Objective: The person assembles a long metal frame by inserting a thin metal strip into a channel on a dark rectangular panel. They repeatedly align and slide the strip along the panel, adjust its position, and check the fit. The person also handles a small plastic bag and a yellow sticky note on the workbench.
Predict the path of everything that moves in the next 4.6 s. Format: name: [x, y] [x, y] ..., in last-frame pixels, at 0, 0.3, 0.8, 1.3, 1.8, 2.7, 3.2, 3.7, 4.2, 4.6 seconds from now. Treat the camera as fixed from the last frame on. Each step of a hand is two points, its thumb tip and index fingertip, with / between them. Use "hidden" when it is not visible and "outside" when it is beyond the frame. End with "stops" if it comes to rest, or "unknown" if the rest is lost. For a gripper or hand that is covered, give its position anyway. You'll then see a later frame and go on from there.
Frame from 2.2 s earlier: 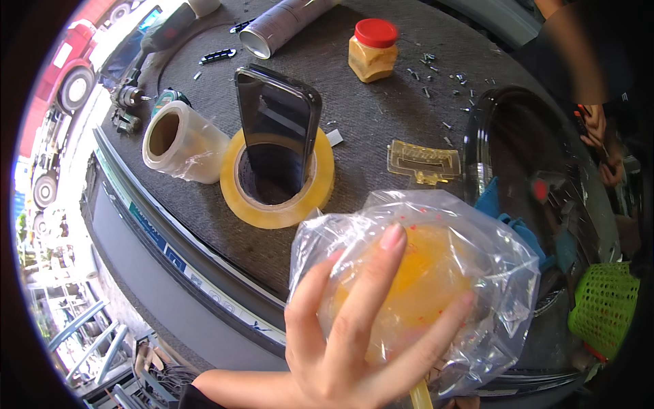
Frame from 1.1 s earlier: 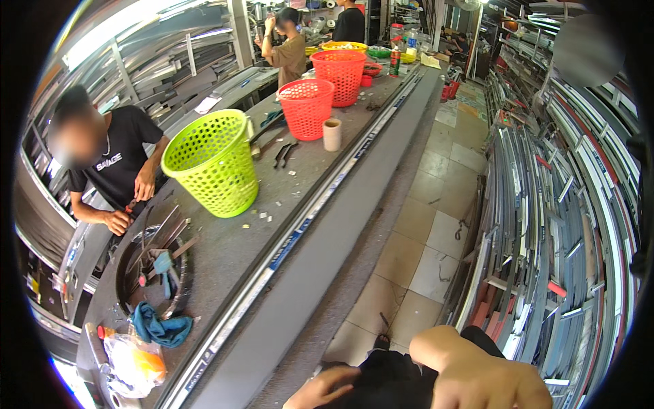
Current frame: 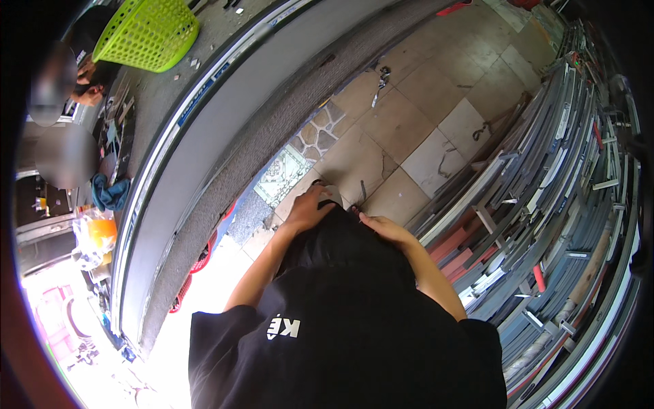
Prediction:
long dark aluminium channel with label film: [209, 82] [209, 82] [209, 82] [209, 82] [209, 82] outside outside outside outside outside
left hand: [337, 205]/[333, 194] [389, 235]/[393, 235] [432, 122]/[437, 141] [510, 76]/[511, 90] outside outside outside outside outside outside
right hand: [358, 224]/[355, 233] [365, 203]/[366, 207] [400, 156]/[397, 147] [486, 121]/[486, 128] [492, 78]/[493, 86] outside outside unknown

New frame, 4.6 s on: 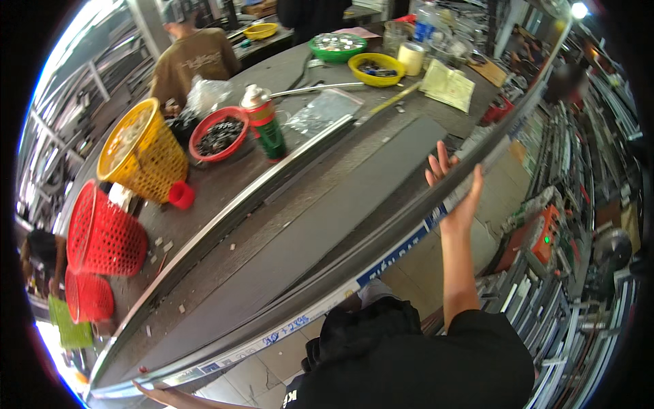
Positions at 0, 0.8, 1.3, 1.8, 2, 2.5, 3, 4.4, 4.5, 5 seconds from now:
long dark aluminium channel with label film: [332, 286] [384, 251] [369, 229] [377, 239] [376, 257] [363, 270] [391, 217] [436, 180] [446, 170] [449, 174]
left hand: [130, 380]/[132, 371] [222, 353]/[224, 344] [344, 287]/[348, 263] [438, 262]/[421, 246] [422, 300]/[396, 279] [362, 314]/[341, 310] [407, 243]/[383, 238] [389, 241]/[370, 232] [383, 251]/[362, 244] [384, 250]/[371, 243]
right hand: [482, 167]/[457, 157] [486, 111]/[481, 109] [449, 171]/[428, 174] [455, 136]/[445, 143] [472, 124]/[467, 136] [478, 103]/[475, 111] [476, 109]/[484, 111] [478, 101]/[483, 102] [483, 98]/[487, 98] [485, 97]/[489, 91]

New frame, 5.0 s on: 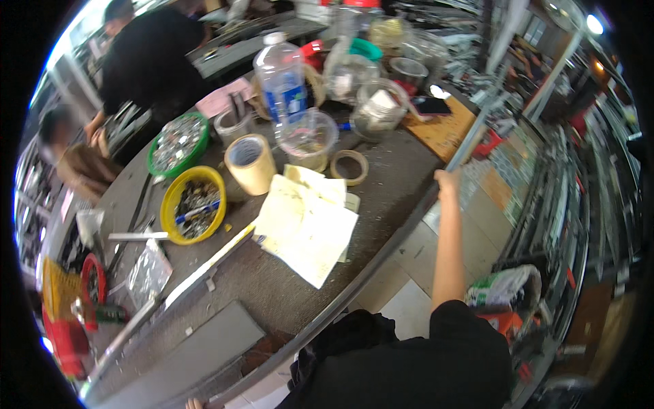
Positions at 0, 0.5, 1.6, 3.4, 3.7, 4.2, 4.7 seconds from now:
long dark aluminium channel with label film: [363, 281] [338, 300] [368, 263] [403, 242] [402, 239] [389, 244] [379, 254]
long thin shiny metal strip: [161, 396] [161, 396] [161, 396] [161, 396] [161, 396] [161, 396] outside
left hand: [214, 402]/[198, 398] [252, 384]/[229, 387] [252, 378]/[252, 377] [356, 283]/[353, 275] [358, 296]/[354, 286] [272, 350]/[254, 339] [262, 343]/[254, 336]
right hand: [436, 174]/[449, 160] [437, 158]/[458, 140] [290, 317]/[300, 300] [314, 330]/[308, 304] [318, 324]/[304, 306] [319, 323]/[291, 308] [319, 321]/[288, 306]

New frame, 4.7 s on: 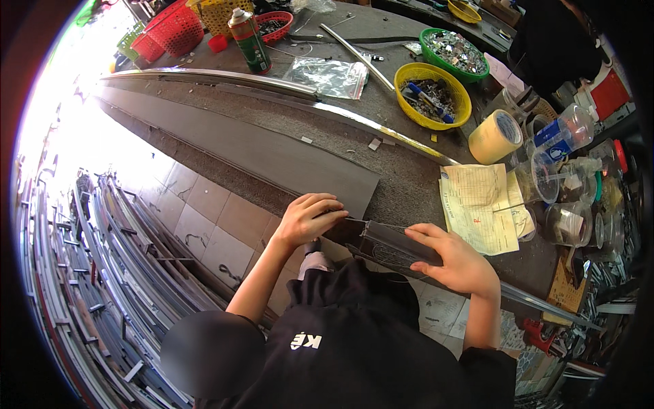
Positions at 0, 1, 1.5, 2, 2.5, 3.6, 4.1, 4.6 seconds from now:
long dark aluminium channel with label film: [506, 290] [527, 293] [526, 295] [529, 296] [520, 296] [487, 277] [482, 275] [483, 271]
long thin shiny metal strip: [184, 143] [190, 144] [190, 144] [191, 144] [192, 145] [212, 152] [217, 152] [220, 149]
left hand: [339, 221]/[347, 211] [337, 222]/[338, 211] [340, 216]/[336, 206] [351, 216]/[348, 194] [345, 216]/[347, 203] [345, 230]/[350, 218] stops
right hand: [413, 270]/[410, 233] [434, 264]/[425, 222] [433, 268]/[424, 230] [439, 270]/[430, 232] [430, 275]/[421, 241] [421, 270]/[412, 232] [414, 273]/[404, 236] [414, 271]/[404, 233]

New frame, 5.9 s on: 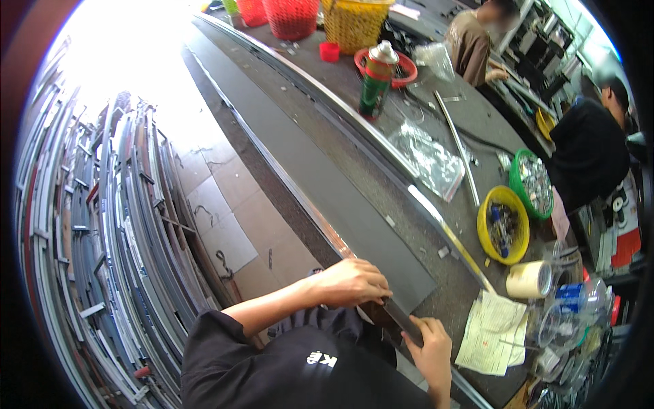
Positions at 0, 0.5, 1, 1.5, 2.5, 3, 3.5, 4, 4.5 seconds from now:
long dark aluminium channel with label film: [465, 387] [453, 375] [469, 395] [470, 393] [460, 385] [452, 374] [442, 370] [416, 328] [416, 351]
long thin shiny metal strip: [261, 151] [253, 140] [258, 150] [262, 149] [249, 132] [249, 132] [249, 132] [249, 132] [232, 111]
left hand: [378, 304]/[389, 293] [369, 298]/[383, 293] [377, 299]/[388, 291] [368, 305]/[389, 291] [370, 340]/[424, 292] unknown
right hand: [404, 335]/[413, 318] [404, 336]/[410, 321] [397, 332]/[408, 317] [392, 333]/[403, 305] [375, 295]/[377, 274] [370, 291]/[379, 271] [373, 290]/[380, 271] [377, 294]/[385, 274] [380, 294]/[397, 289]

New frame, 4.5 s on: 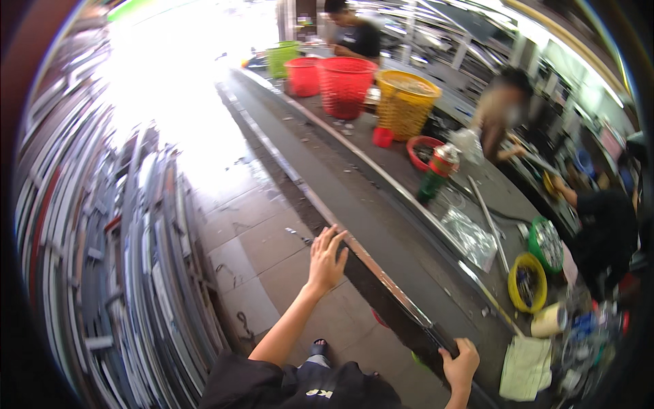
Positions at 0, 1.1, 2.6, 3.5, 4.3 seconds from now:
long dark aluminium channel with label film: [472, 389] [478, 383] [414, 292] [363, 238] [424, 306]
long thin shiny metal strip: [301, 186] [291, 172] [272, 145] [271, 141] [277, 121]
left hand: [346, 250]/[344, 232] [350, 246]/[349, 226] [279, 149]/[283, 156] [291, 150]/[283, 160] [333, 208]/[329, 206]
right hand: [439, 350]/[453, 345] [374, 285]/[392, 289] [364, 266]/[385, 266] [320, 218]/[339, 221] [318, 216]/[337, 220]

